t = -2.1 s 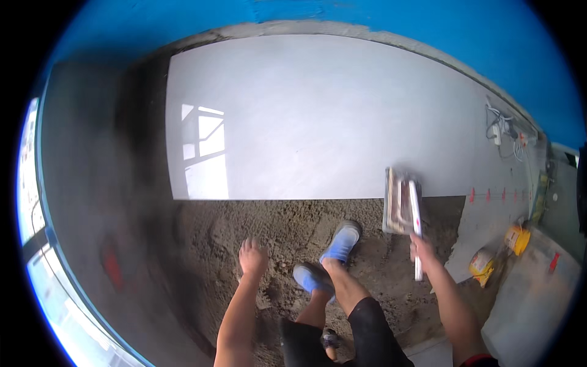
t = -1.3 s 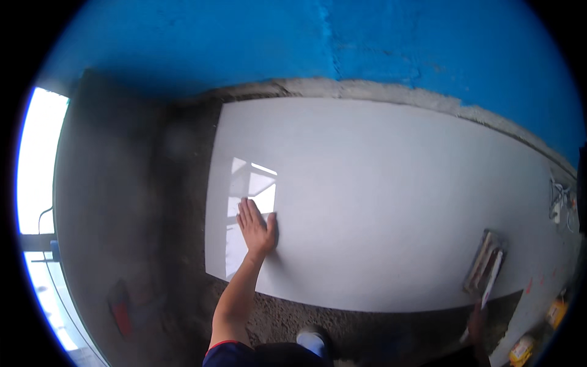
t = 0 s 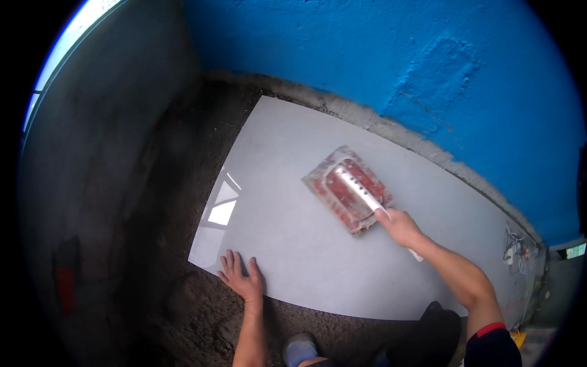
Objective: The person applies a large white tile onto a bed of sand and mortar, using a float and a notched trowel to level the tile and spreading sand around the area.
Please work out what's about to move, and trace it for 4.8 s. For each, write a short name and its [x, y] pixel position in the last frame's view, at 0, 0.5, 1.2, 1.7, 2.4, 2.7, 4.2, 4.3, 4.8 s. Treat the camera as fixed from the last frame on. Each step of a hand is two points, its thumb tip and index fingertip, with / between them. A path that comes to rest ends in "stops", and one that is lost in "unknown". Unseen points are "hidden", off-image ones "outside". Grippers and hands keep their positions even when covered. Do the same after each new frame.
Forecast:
red rubber tile float with white handle: [349, 189] [361, 171] [253, 320] [260, 299] [265, 285] [271, 283] [474, 257] [475, 254] [475, 259]
left hand: [253, 261]/[236, 253] [254, 259]/[239, 253] [256, 332]/[247, 333] [247, 310]/[239, 305] [247, 296]/[241, 293] [236, 306]/[238, 295] [254, 341]/[244, 341] [262, 316]/[252, 316] [294, 291]/[281, 287]
right hand: [376, 212]/[383, 223] [380, 185]/[387, 200] [299, 331]/[312, 328] [288, 322]/[302, 325] [288, 308]/[306, 315] [295, 299]/[312, 303] [470, 283]/[473, 288] [470, 277]/[473, 282] [457, 283]/[460, 285]

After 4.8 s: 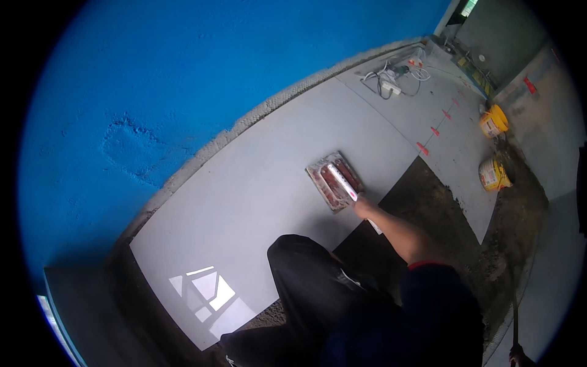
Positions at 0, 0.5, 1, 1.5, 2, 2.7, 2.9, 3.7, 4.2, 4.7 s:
red rubber tile float with white handle: [336, 182] [318, 180] [352, 163] [351, 167] hidden hidden hidden [345, 160] stops
notched trowel with wooden handle: hidden hidden outside outside outside outside outside [154, 329] [186, 209] [178, 176]
left hand: [251, 329]/[249, 331] outside outside outside outside outside outside [168, 316]/[170, 310] [213, 225]/[213, 222] [178, 259]/[172, 277]
right hand: [351, 201]/[361, 195] [336, 199]/[340, 197] [360, 162]/[362, 165] [361, 152]/[365, 156] [342, 145]/[348, 148] [323, 142]/[331, 145] [337, 147]/[342, 146] [187, 287]/[195, 283] [226, 203]/[224, 218] [201, 190]/[201, 177]

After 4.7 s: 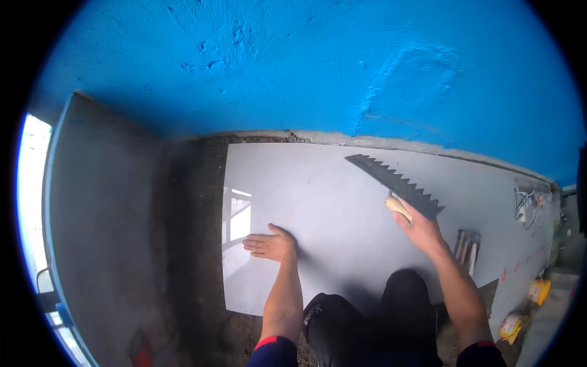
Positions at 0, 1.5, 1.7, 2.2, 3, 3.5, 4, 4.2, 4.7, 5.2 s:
notched trowel with wooden handle: [395, 186] [360, 148] [348, 148] [335, 144] [394, 152] [400, 145] [436, 196] [423, 198] [413, 186] [424, 178]
right hand: [398, 215]/[402, 196] [356, 165]/[356, 162] [343, 167]/[345, 166] [332, 161]/[336, 167] [388, 175]/[388, 168] [401, 165]/[400, 161] [448, 212]/[444, 216] [439, 203]/[436, 216] [426, 184]/[427, 181] [430, 176]/[438, 172]

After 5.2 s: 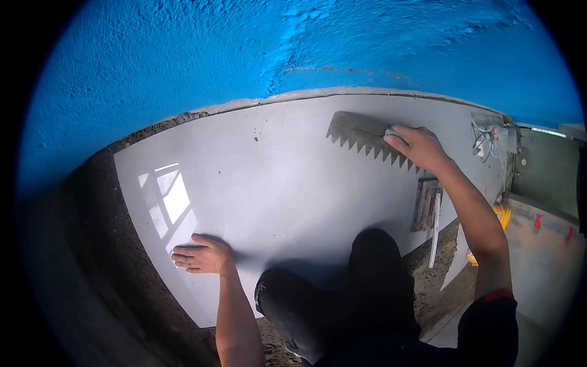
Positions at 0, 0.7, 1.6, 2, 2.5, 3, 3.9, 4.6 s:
red rubber tile float with white handle: [427, 205] [427, 205] [427, 205] [427, 205] [427, 205] [427, 205] [427, 205] [445, 222]
notched trowel with wooden handle: [378, 139] [379, 132] [325, 133] [325, 133] [343, 131] [233, 154] [406, 305] [419, 302]
right hand: [388, 140]/[395, 130] [386, 132]/[391, 121] [342, 142]/[347, 128] [349, 136]/[353, 121] [364, 134]/[365, 119] [266, 155]/[277, 141] [412, 307]/[408, 308] [420, 229]/[409, 229]

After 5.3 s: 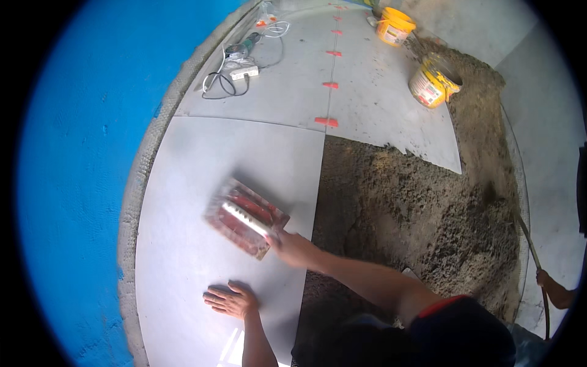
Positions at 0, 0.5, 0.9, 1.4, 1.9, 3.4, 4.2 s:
red rubber tile float with white handle: [246, 217] [247, 185] [217, 194] [198, 179] [181, 191] [220, 169] [254, 179]
right hand: [262, 240]/[270, 237] [259, 202]/[270, 212] [246, 212]/[257, 213] [223, 186]/[242, 187] [204, 196]/[223, 199] [257, 189]/[263, 198] [270, 189]/[284, 203]

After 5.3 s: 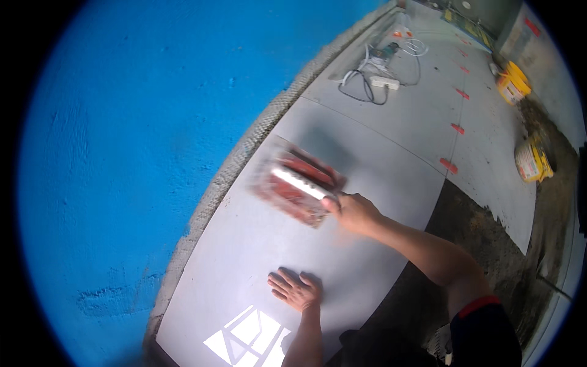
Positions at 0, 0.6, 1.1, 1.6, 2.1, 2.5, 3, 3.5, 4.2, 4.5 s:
red rubber tile float with white handle: [300, 183] [323, 205] [294, 331] [264, 311] [245, 279] [248, 280] [226, 306] [208, 321] [229, 318] outside
right hand: [326, 199]/[337, 203] [339, 214]/[356, 218] [314, 338]/[329, 328] [281, 316]/[300, 310] [252, 277]/[279, 276] [255, 274]/[279, 272] [230, 302]/[254, 301] [207, 317]/[230, 318] [231, 322]/[251, 308] outside/[220, 366]

